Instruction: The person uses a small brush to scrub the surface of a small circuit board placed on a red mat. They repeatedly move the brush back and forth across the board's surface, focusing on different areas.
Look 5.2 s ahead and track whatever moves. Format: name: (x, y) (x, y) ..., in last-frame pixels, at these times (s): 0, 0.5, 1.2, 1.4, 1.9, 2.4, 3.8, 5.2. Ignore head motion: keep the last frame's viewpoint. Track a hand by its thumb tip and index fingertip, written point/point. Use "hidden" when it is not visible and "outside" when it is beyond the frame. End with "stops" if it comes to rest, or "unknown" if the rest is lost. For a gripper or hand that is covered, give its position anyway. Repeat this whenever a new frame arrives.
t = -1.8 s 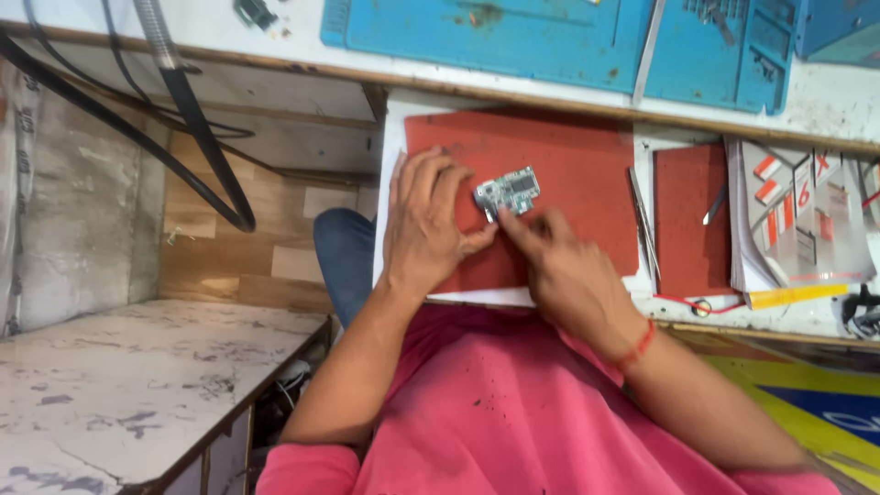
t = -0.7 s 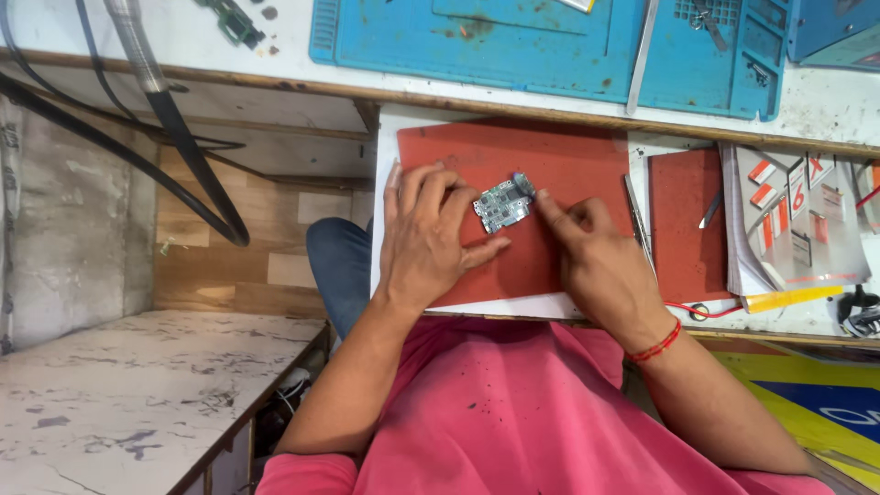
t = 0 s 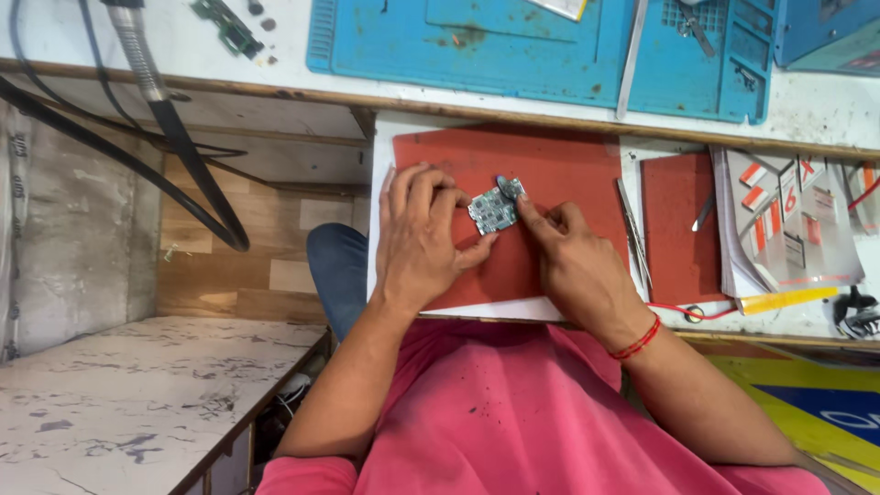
small cleaning brush: (507, 188) (518, 181) (515, 188) (495, 216) (494, 212) (496, 202) (488, 218) (490, 216)
right hand: (556, 252)/(527, 206) (556, 245)/(532, 197) (563, 244)/(533, 198) (551, 258)/(509, 216) (551, 260)/(511, 216) (548, 251)/(508, 207) (542, 257)/(503, 221) (545, 260)/(502, 216)

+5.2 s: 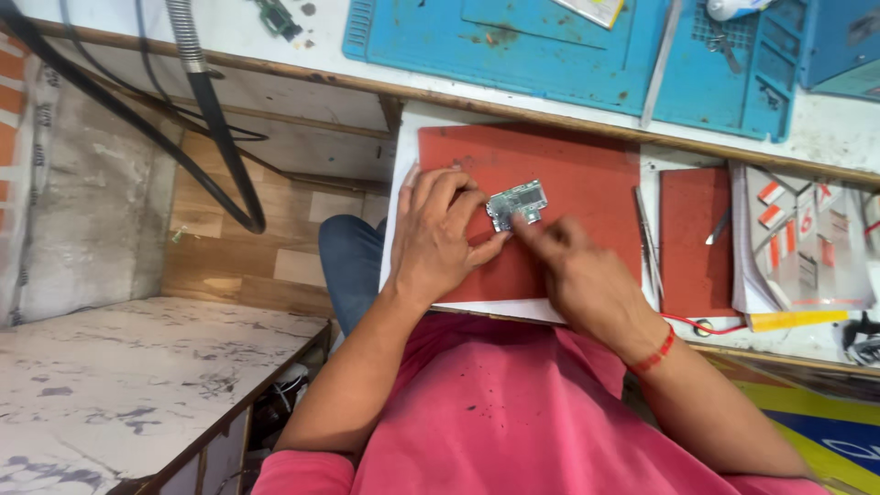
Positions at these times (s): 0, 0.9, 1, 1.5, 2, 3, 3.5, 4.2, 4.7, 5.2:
small cleaning brush: (505, 212) (513, 183) (494, 216) (505, 216) (504, 214) (513, 205) (516, 198) (529, 207) (518, 188) (509, 178)
right hand: (557, 259)/(518, 213) (561, 242)/(529, 195) (553, 257)/(506, 211) (557, 259)/(518, 217) (556, 258)/(518, 217) (555, 250)/(519, 207) (562, 247)/(529, 203) (571, 266)/(539, 210) (565, 246)/(531, 196) (558, 237)/(527, 191)

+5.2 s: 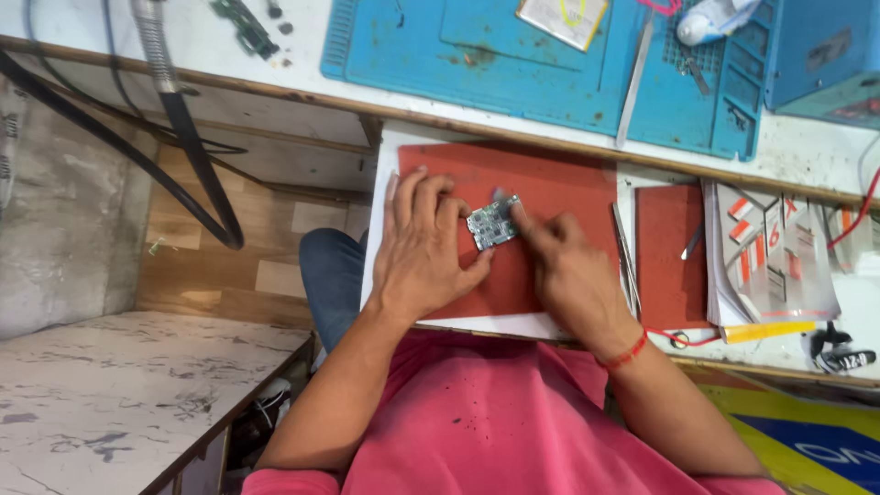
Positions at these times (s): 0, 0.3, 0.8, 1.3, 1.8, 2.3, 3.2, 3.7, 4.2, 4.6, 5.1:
small cleaning brush: (502, 199) (505, 202) (507, 203) (514, 199) (504, 197) (507, 213) (521, 194) (518, 194) (492, 204) (492, 206) (486, 211)
right hand: (550, 258)/(520, 212) (548, 260)/(520, 214) (550, 259)/(523, 214) (552, 255)/(527, 210) (554, 251)/(521, 204) (553, 263)/(517, 223) (556, 248)/(534, 206) (559, 255)/(530, 207) (547, 258)/(510, 214) (541, 262)/(504, 213) (540, 264)/(502, 220)

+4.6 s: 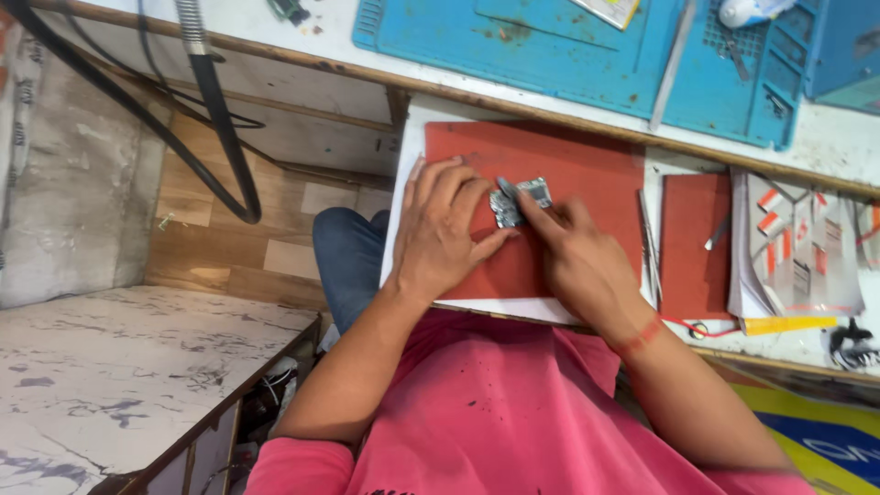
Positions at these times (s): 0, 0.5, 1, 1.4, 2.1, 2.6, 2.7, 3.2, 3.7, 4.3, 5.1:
small cleaning brush: (509, 188) (502, 193) (506, 188) (501, 195) (499, 197) (495, 201) (493, 203) (497, 199) (503, 207) (501, 202) (527, 187)
right hand: (556, 246)/(521, 196) (555, 248)/(517, 203) (553, 242)/(522, 197) (555, 246)/(518, 202) (549, 249)/(514, 205) (545, 254)/(508, 207) (545, 256)/(510, 209) (547, 253)/(513, 207) (544, 252)/(510, 208) (545, 251)/(511, 205) (563, 242)/(542, 197)

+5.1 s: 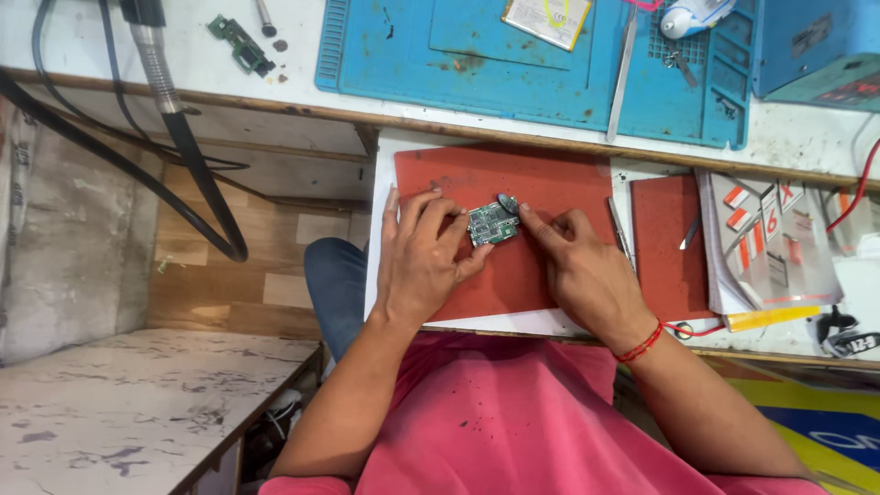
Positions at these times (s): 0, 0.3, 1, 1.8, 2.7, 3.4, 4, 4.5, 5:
small cleaning brush: (509, 205) (506, 228) (510, 221) (485, 237) (501, 210) (521, 202) (494, 243) (494, 232) (505, 225)
right hand: (549, 255)/(524, 213) (561, 275)/(518, 226) (552, 274)/(528, 226) (538, 274)/(499, 232) (550, 265)/(515, 221) (566, 263)/(533, 213) (541, 277)/(504, 243) (548, 270)/(509, 231) (557, 262)/(517, 224)

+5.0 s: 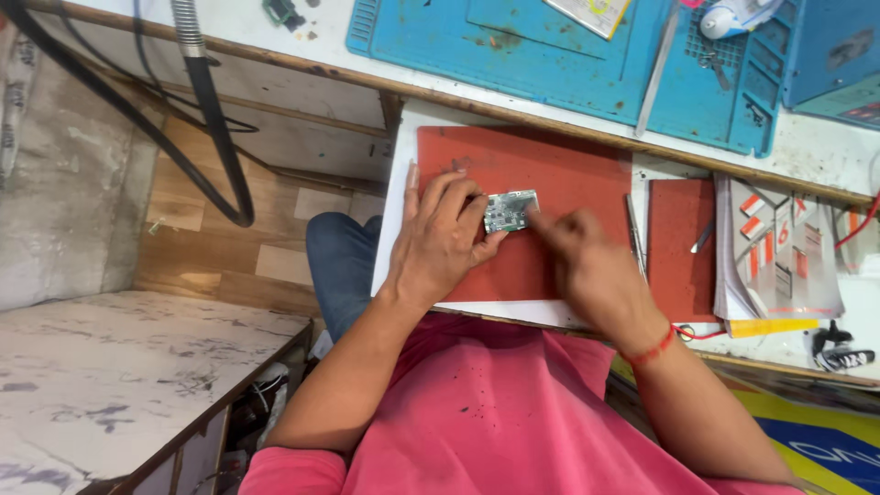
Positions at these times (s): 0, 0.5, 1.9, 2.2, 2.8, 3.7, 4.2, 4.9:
small cleaning brush: (520, 210) (525, 206) (530, 204) (529, 211) (505, 233) (514, 220) (515, 202) (502, 222)
left hand: (497, 236)/(483, 203) (500, 243)/(478, 201) (497, 244)/(477, 206) (498, 245)/(478, 206) (497, 250)/(474, 211) (500, 254)/(480, 213) stops
right hand: (567, 252)/(532, 210) (567, 260)/(543, 215) (590, 216)/(546, 194) (584, 250)/(546, 208) (544, 278)/(516, 235) (563, 269)/(527, 218) (561, 262)/(528, 206) (549, 271)/(518, 226)

